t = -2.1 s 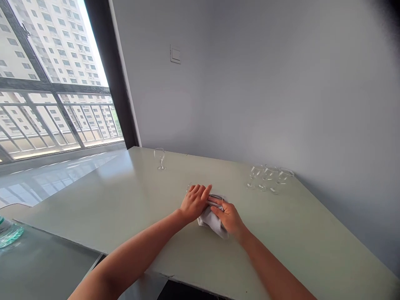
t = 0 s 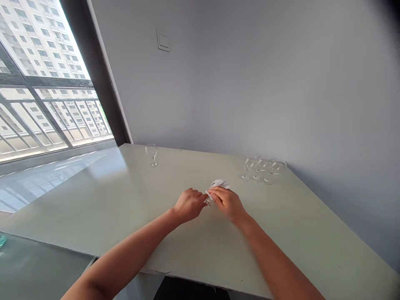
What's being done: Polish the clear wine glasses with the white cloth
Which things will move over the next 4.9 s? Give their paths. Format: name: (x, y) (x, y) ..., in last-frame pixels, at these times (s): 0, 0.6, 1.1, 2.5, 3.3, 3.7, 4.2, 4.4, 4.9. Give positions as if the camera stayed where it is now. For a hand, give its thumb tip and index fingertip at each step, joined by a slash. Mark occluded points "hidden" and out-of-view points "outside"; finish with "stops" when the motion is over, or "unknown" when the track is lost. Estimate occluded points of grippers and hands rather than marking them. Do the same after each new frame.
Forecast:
white cloth: (218, 186) (213, 195) (204, 219) (208, 206) (206, 208) (207, 215) (207, 207) (207, 206) (219, 202)
clear wine glass: (211, 197) (214, 187) (202, 188) (183, 179) (217, 170) (234, 167) stops
left hand: (206, 204)/(206, 201) (204, 199)/(209, 184) (207, 190)/(207, 185) (191, 177)/(184, 169) (202, 198)/(199, 183) (207, 200)/(205, 200) (203, 190)/(205, 196) (201, 187)/(208, 189) (160, 161)/(152, 159)
right hand: (214, 194)/(207, 191) (212, 192)/(210, 185) (208, 194)/(202, 199) (214, 193)/(209, 188) (206, 173)/(208, 182) (228, 173)/(230, 177) (232, 171)/(234, 171) (217, 187)/(216, 191) (218, 192)/(220, 192)

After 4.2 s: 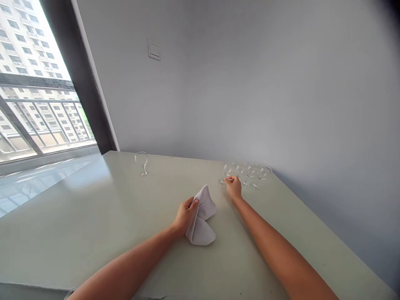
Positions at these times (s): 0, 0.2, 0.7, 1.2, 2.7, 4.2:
white cloth: (202, 218) (202, 216) (214, 211) (217, 213) (209, 226) (210, 201)
clear wine glass: (143, 163) (143, 163) (141, 164) (150, 163) (209, 204) (208, 203)
left hand: (198, 200)/(199, 206) (195, 197)/(202, 199) (150, 171)/(142, 169) (158, 165)/(150, 163) (201, 208)/(202, 195) (197, 207)/(192, 212)
right hand: (224, 179)/(225, 179) (211, 196)/(210, 201) (212, 202)/(214, 201) (219, 198)/(217, 197) (210, 214)/(206, 210) (205, 215)/(197, 203)

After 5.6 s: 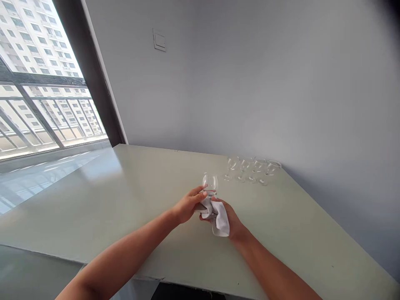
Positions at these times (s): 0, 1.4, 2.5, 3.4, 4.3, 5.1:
white cloth: (217, 217) (203, 220) (198, 234) (198, 234) (197, 188) (190, 185)
clear wine glass: (210, 187) (184, 181) (211, 170) (218, 166) stops
left hand: (208, 196)/(211, 187) (191, 180)/(190, 184) (199, 189)/(192, 178) (190, 181)/(187, 178) (177, 172)/(185, 171) (202, 198)/(196, 184)
right hand: (212, 197)/(204, 201) (204, 200)/(200, 199) (209, 179)/(209, 184) (219, 192)/(221, 199) (213, 217)/(207, 207) (202, 217)/(201, 222)

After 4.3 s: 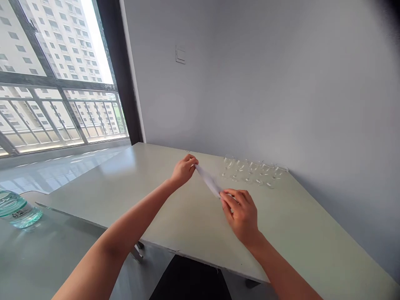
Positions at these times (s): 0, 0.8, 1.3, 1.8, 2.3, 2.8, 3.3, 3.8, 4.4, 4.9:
white cloth: (209, 181) (200, 181) (169, 159) (98, 174) (161, 184) (207, 211) (296, 218) (232, 188) stops
clear wine glass: (227, 167) (227, 167) (227, 167) (227, 167) (227, 167) (227, 167) (227, 167) (225, 163) (215, 162) (213, 177)
left hand: (192, 166)/(199, 166) (212, 192)/(206, 180) (176, 162)/(173, 158) (112, 175)/(103, 172) (167, 194)/(168, 183) (194, 204)/(194, 195) (201, 192)/(201, 188) (228, 168)/(221, 162) (216, 170)/(213, 168) (207, 182)/(206, 175)
right hand: (223, 203)/(217, 195) (211, 206)/(210, 212) unknown

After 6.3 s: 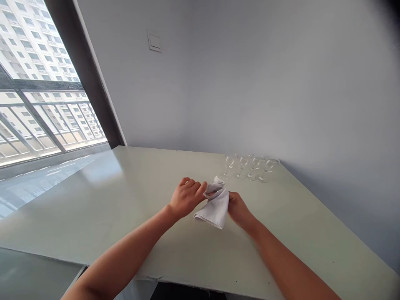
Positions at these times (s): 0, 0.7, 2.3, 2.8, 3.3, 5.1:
white cloth: (214, 206) (214, 208) (217, 195) (217, 202) hidden hidden
clear wine glass: (212, 191) (212, 192) (214, 186) (217, 181) (199, 183) (139, 155)
left hand: (206, 195)/(206, 186) (207, 199)/(204, 191) (205, 206)/(214, 193) (205, 191)/(207, 180) (207, 191)/(203, 182) (146, 158)/(143, 157)

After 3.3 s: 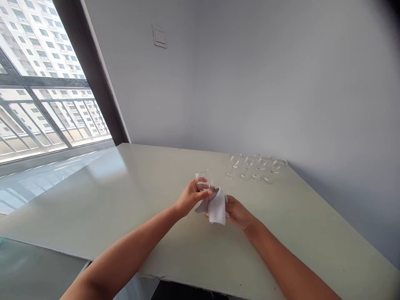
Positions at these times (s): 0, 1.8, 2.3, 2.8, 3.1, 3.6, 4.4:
white cloth: hidden hidden hidden (206, 225) (201, 221) (200, 227) (202, 216)
clear wine glass: (234, 165) (234, 165) (234, 165) (234, 165) (234, 165) (233, 164) (129, 160)
clear wine glass: (204, 182) (142, 152) (135, 153) stops
left hand: (211, 191)/(207, 181) (149, 155)/(146, 154) (142, 155)/(139, 154) (151, 164)/(146, 159) (203, 171)/(202, 168) (236, 170)/(232, 167) (137, 162)/(136, 163)

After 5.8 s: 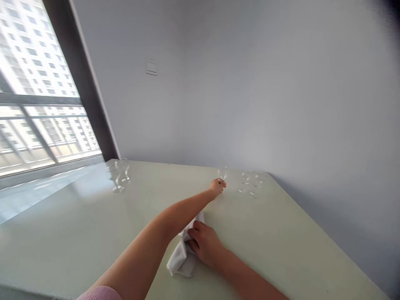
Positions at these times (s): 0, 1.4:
white cloth: (185, 253) (187, 240)
clear wine glass: (222, 177) (101, 187)
right hand: (192, 241)/(189, 240) (228, 198)/(226, 198)

